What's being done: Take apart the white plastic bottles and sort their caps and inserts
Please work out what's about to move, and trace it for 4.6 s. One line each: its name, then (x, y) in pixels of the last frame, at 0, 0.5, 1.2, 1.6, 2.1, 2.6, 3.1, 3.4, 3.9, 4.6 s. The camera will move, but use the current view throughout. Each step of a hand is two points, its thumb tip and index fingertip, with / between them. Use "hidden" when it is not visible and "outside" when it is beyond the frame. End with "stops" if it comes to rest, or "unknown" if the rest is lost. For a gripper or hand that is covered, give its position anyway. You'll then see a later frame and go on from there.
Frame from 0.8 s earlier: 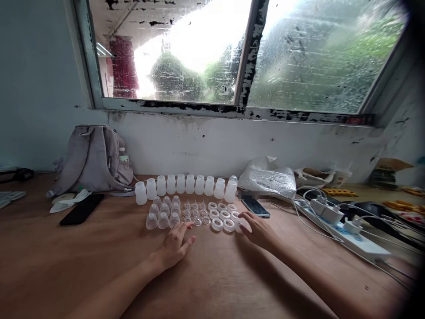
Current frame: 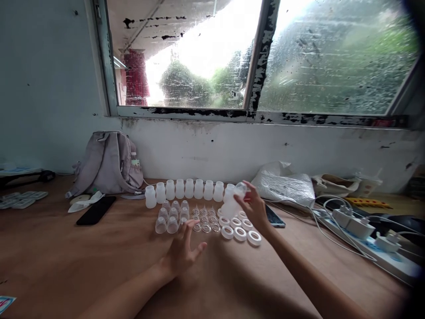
white plastic bottle: (230, 206) (203, 239) (188, 262) (199, 243) (205, 241) (195, 243) (204, 239) (207, 245) (205, 251) (198, 247)
clear domed bottle cap: (242, 190) (219, 217) (215, 212) (219, 220) (206, 225) (153, 213) stops
white screw ring: (238, 195) (214, 223) (203, 248) (212, 240) (212, 241) (213, 243) (217, 237) (220, 239) (221, 238) (215, 234)
clear silicone nipple: hidden (218, 219) (209, 246) (218, 238) hidden hidden hidden hidden (226, 235) (221, 231)
left hand: (204, 245)/(201, 224) (209, 235)/(210, 236) (195, 269)/(196, 255) (203, 248)/(201, 228) (203, 229)/(203, 217) (156, 212)/(152, 208) (204, 246)/(202, 227) (212, 252)/(209, 238) (206, 236)/(210, 249) (198, 229)/(208, 246)
right hand: (235, 197)/(242, 185) (216, 220)/(215, 214) (211, 219)/(212, 209) (217, 227)/(218, 213) (211, 245)/(209, 223) (215, 252)/(207, 237) (218, 243)/(212, 230) (217, 237)/(215, 237) (222, 236)/(217, 226) (224, 225)/(223, 232)

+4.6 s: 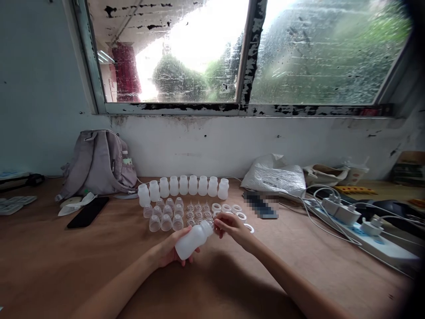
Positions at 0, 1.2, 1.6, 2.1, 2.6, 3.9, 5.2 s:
white plastic bottle: (191, 242) (195, 236) (190, 226) (198, 227) (236, 191) stops
white screw ring: (207, 229) (209, 226) (207, 240) (206, 240) (206, 240) (201, 240) (219, 224)
clear silicone nipple: (213, 225) (215, 222) (207, 235) (205, 237) (205, 237) (205, 239) (200, 241)
left hand: (191, 225)/(201, 240) (196, 237)/(196, 229) (190, 228)/(190, 220) (195, 240)/(189, 216) (198, 247)/(202, 233) (202, 244)/(205, 231) (204, 249)/(202, 233)
right hand: (216, 220)/(216, 226) (218, 217)/(217, 218) (208, 233)/(208, 231) (213, 228)/(212, 217) (238, 187)/(241, 183) (207, 244)/(203, 236) (214, 223)/(216, 221)

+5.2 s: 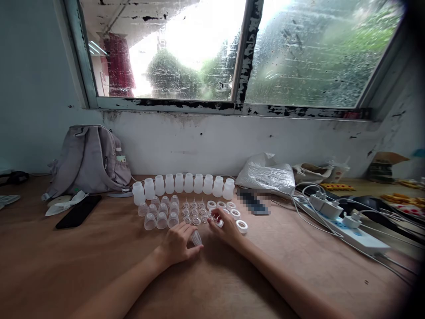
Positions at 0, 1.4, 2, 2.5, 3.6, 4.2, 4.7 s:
white screw ring: (215, 221) (197, 229) (229, 220) (248, 214) stops
clear silicone nipple: (197, 238) (195, 230) (188, 220) (187, 219) (187, 219) (188, 220) (200, 229)
left hand: (201, 246)/(199, 231) (200, 237)/(201, 223) (194, 227)/(191, 211) (195, 234)/(199, 225) (180, 221)/(186, 219) (191, 230)/(194, 219) (195, 236)/(203, 228)
right hand: (211, 220)/(212, 218) (199, 217)/(200, 221) (214, 214)/(212, 212) (246, 214)/(246, 213) (211, 218)/(209, 215) (210, 227)/(206, 225) (208, 227)/(207, 220)

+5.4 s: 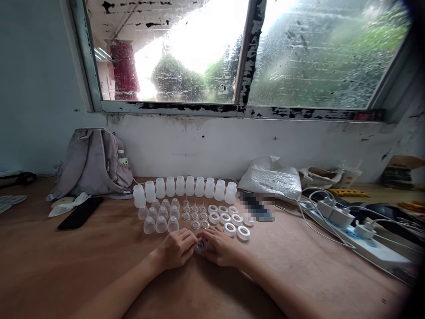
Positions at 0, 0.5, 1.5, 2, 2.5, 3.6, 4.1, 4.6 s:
white screw ring: (202, 244) (200, 245) (193, 244) (192, 237) (194, 233) (189, 237) (196, 232) (195, 240)
clear silicone nipple: (199, 243) (199, 243) (196, 243) (197, 234) (199, 231) (195, 239) (199, 231) (199, 240)
left hand: (193, 246)/(196, 247) (193, 248)/(197, 249) (198, 252)/(201, 236) (197, 245)/(198, 229) (197, 242)/(196, 222) (193, 243)/(189, 237) (196, 242)/(192, 224) (197, 250)/(196, 232)
right hand: (204, 254)/(198, 241) (202, 246)/(199, 239) (199, 243)/(199, 242) (204, 234)/(202, 237) (204, 233)/(205, 239) (201, 237)/(206, 253) (205, 229)/(205, 239) (200, 239)/(199, 239)

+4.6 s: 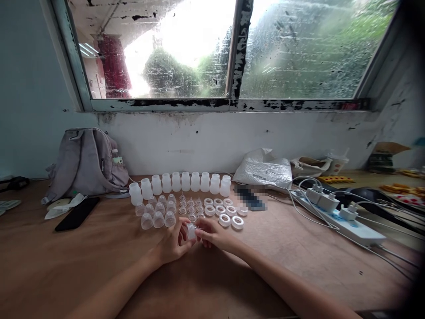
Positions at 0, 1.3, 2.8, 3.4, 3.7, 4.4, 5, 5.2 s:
white plastic bottle: (135, 194) (136, 193) (180, 225) (181, 226) (187, 226) (190, 229) (194, 234) (191, 226)
white screw ring: (191, 232) (190, 230) (195, 220) (196, 224) (201, 222) (202, 218) (204, 216) (199, 211)
clear silicone nipple: (195, 232) (195, 230) (202, 220) (202, 223) (206, 221) (207, 213) (208, 211) (201, 205)
left hand: (194, 242)/(192, 225) (138, 197)/(130, 193) (175, 230)/(181, 214) (177, 233)/(183, 218) (182, 233)/(187, 217) (195, 235)/(192, 230) (198, 235)/(196, 231) (194, 231)/(194, 223)
right hand: (195, 231)/(195, 231) (194, 235)/(196, 229) (200, 223)/(199, 219) (200, 224)/(201, 224) (205, 212)/(208, 228) (203, 216)/(198, 211) (204, 216)/(198, 211) (200, 218)/(195, 213)

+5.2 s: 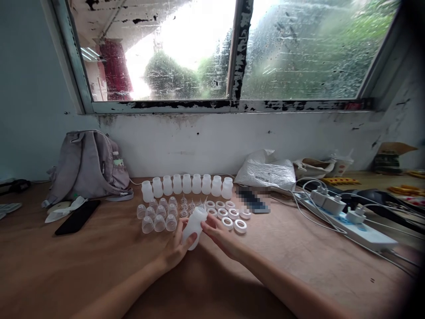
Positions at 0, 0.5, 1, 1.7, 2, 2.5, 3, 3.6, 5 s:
white plastic bottle: (193, 230) (211, 237) (209, 231) (207, 236) (206, 239) (203, 249) (202, 232) (133, 198) (137, 198)
clear domed bottle cap: (171, 223) (172, 223) (173, 211) (181, 223) (180, 225) (177, 235) (182, 217) (127, 185) (134, 185)
white screw ring: (201, 214) (200, 218) (196, 215) (189, 226) (187, 229) (185, 238) (188, 220) (130, 189) (134, 189)
clear silicone nipple: (203, 208) (197, 212) (191, 209) (182, 223) (181, 225) (178, 236) (183, 217) (128, 185) (134, 185)
left hand: (196, 235)/(196, 226) (179, 225)/(183, 221) (168, 209)/(172, 208) (179, 219)/(178, 218) (180, 222)/(181, 216) (177, 231)/(179, 227) (181, 214)/(181, 208) (132, 184)/(127, 181) (198, 226)/(195, 223)
right hand: (203, 222)/(196, 216) (205, 220)/(199, 222) (205, 223)/(200, 221) (201, 235)/(194, 225) (200, 240)/(193, 228) (197, 248)/(191, 236) (202, 232)/(197, 219) (209, 218)/(206, 207) (228, 225)/(229, 219)

